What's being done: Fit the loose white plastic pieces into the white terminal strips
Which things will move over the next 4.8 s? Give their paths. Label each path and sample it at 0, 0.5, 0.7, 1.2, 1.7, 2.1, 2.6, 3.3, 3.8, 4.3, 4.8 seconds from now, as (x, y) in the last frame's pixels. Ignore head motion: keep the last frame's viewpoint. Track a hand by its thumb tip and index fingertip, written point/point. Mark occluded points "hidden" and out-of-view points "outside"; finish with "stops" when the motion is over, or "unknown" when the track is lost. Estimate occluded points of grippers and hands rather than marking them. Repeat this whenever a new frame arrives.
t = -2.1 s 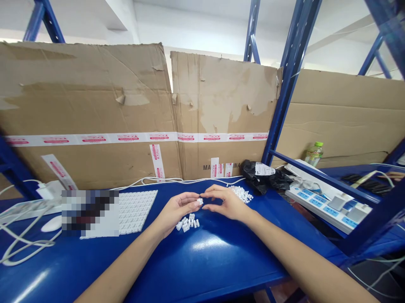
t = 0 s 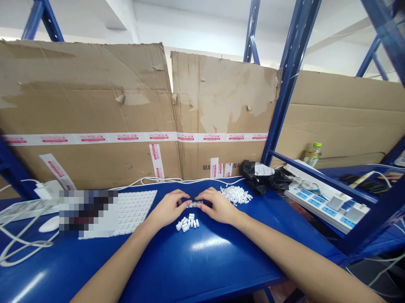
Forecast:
white terminal block: (197, 223) (204, 213) (200, 203) (200, 205) (196, 201) (194, 198) (199, 205) (181, 203) (186, 204) stops
small white plastic piece: hidden hidden hidden hidden hidden (226, 185) (201, 204) hidden hidden hidden hidden
left hand: (192, 201)/(193, 200) (190, 196)/(191, 199) (197, 202)/(199, 199) (200, 204)/(203, 201) (197, 204)/(199, 200) (195, 198)/(195, 194) (201, 206)/(202, 201) (185, 203)/(186, 202) (190, 206)/(192, 202) (193, 206)/(196, 202) (193, 206)/(194, 200)
right hand: (197, 207)/(192, 202) (203, 218)/(204, 215) (201, 209)/(198, 203) (202, 210)/(199, 205) (205, 207)/(204, 203) (224, 188)/(225, 188) (202, 211)/(197, 205) (206, 203)/(201, 198) (200, 206)/(194, 205) (198, 206)/(194, 205) (198, 206)/(194, 200)

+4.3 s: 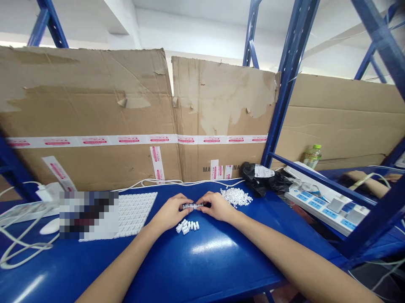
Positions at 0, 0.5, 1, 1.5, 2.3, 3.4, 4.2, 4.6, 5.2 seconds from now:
white terminal block: (196, 226) (196, 226) (199, 211) (199, 206) (189, 201) (200, 205) (178, 205) (180, 207) (182, 208)
small white plastic piece: hidden hidden hidden hidden (215, 190) (201, 203) hidden hidden hidden
left hand: (193, 208)/(196, 204) (193, 208)/(194, 202) (192, 197)/(193, 197) (201, 206)/(201, 199) (194, 199)/(191, 197) (199, 204)/(198, 200) (181, 205)/(182, 204) (187, 209)/(188, 203) (183, 196)/(184, 193)
right hand: (198, 208)/(194, 207) (198, 208)/(194, 202) (198, 218)/(194, 209) (200, 211)/(196, 204) (215, 194)/(213, 190) (201, 208)/(197, 203) (223, 190)/(222, 191) (205, 207)/(199, 198) (197, 223)/(189, 223)

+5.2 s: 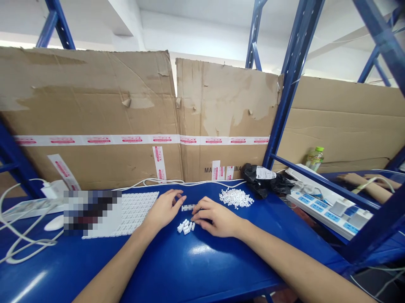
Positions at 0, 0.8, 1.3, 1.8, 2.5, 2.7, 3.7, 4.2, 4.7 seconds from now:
white terminal block: (192, 226) (198, 206) (199, 204) (199, 206) (193, 206) (185, 200) (181, 207) stops
small white plastic piece: hidden hidden hidden (203, 203) (205, 198) (219, 189) hidden hidden hidden
left hand: (185, 196)/(185, 193) (196, 200)/(197, 199) (200, 205)/(199, 199) (199, 205)/(198, 199) (195, 206)/(194, 204) (188, 200)/(187, 197) (186, 209)/(190, 208) (184, 200)/(183, 198) (186, 196)/(187, 195)
right hand: (198, 223)/(191, 223) (200, 210)/(195, 204) (202, 208)/(199, 203) (204, 208)/(201, 204) (206, 202)/(205, 198) (219, 193)/(217, 191) (203, 210)/(200, 204) (199, 218)/(187, 215) (200, 222)/(187, 217)

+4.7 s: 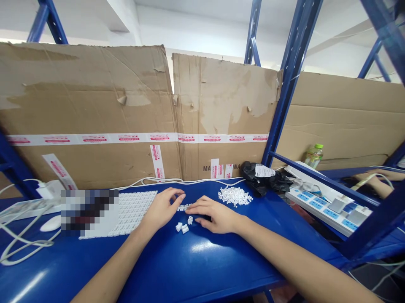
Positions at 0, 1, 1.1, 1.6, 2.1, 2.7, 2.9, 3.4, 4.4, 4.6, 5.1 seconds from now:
white terminal block: (190, 220) (198, 205) (198, 205) (197, 204) (192, 200) (174, 205) (175, 206) stops
small white plastic piece: hidden hidden hidden (201, 204) (207, 192) hidden hidden hidden hidden hidden hidden
left hand: (184, 195)/(186, 194) (198, 206)/(201, 204) (199, 207)/(200, 205) (198, 206)/(200, 199) (195, 202)/(197, 200) (176, 205)/(179, 204) (179, 206)/(180, 203) (182, 210)/(181, 205) (181, 210)/(180, 207) (181, 208)/(182, 207) (182, 199)/(180, 194)
right hand: (198, 221)/(185, 216) (199, 210)/(194, 204) (200, 210)/(194, 205) (201, 210)/(200, 206) (207, 197)/(206, 196) (216, 198)/(213, 193) (206, 209)/(201, 201) (202, 209)/(196, 204) (199, 209)/(193, 205) (199, 209)/(194, 205) (193, 221)/(182, 213)

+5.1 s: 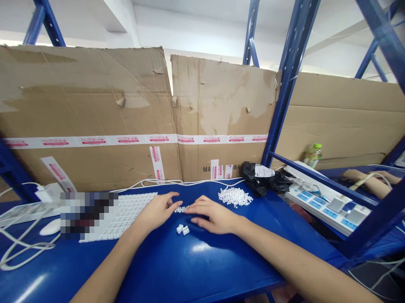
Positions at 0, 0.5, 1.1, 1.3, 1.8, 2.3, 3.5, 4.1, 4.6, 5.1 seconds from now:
white terminal block: (185, 231) (192, 219) (197, 205) (196, 207) (195, 204) (195, 205) (196, 205) (187, 202) (172, 204) (171, 209)
white terminal block: (180, 229) (195, 225) stops
small white plastic piece: hidden hidden hidden hidden hidden hidden (199, 204) (209, 189) hidden hidden
left hand: (182, 200)/(180, 195) (190, 199)/(192, 200) (198, 207)/(195, 204) (197, 208)/(194, 204) (195, 205)/(193, 201) (195, 204)/(194, 196) (196, 205)/(192, 198) (189, 201)/(186, 197) (174, 204)/(175, 201) (182, 211)/(180, 206)
right hand: (193, 223)/(182, 215) (193, 225)/(189, 220) (197, 210)/(194, 204) (197, 212)/(194, 207) (199, 209)/(196, 204) (200, 209)/(196, 203) (199, 210)/(199, 206) (209, 192)/(211, 191) (226, 190)/(224, 192) (203, 213)/(198, 204)

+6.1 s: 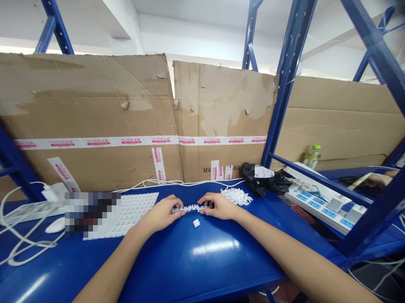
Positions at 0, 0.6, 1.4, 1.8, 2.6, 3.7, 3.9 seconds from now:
white terminal block: (196, 223) (196, 223) (198, 205) (198, 208) (197, 206) (193, 205) (189, 202)
small white plastic piece: hidden hidden hidden hidden (201, 203) (204, 194) (213, 189)
left hand: (185, 210)/(184, 210) (186, 211)/(183, 210) (199, 205)/(199, 199) (200, 207)/(199, 202) (199, 205)/(198, 201) (196, 204)/(195, 201) (190, 200)/(190, 198)
right hand: (200, 214)/(197, 205) (198, 213)/(194, 205) (199, 210)/(195, 202) (200, 212)/(197, 204) (201, 209)/(199, 200) (205, 200)/(204, 190) (214, 194)/(211, 187)

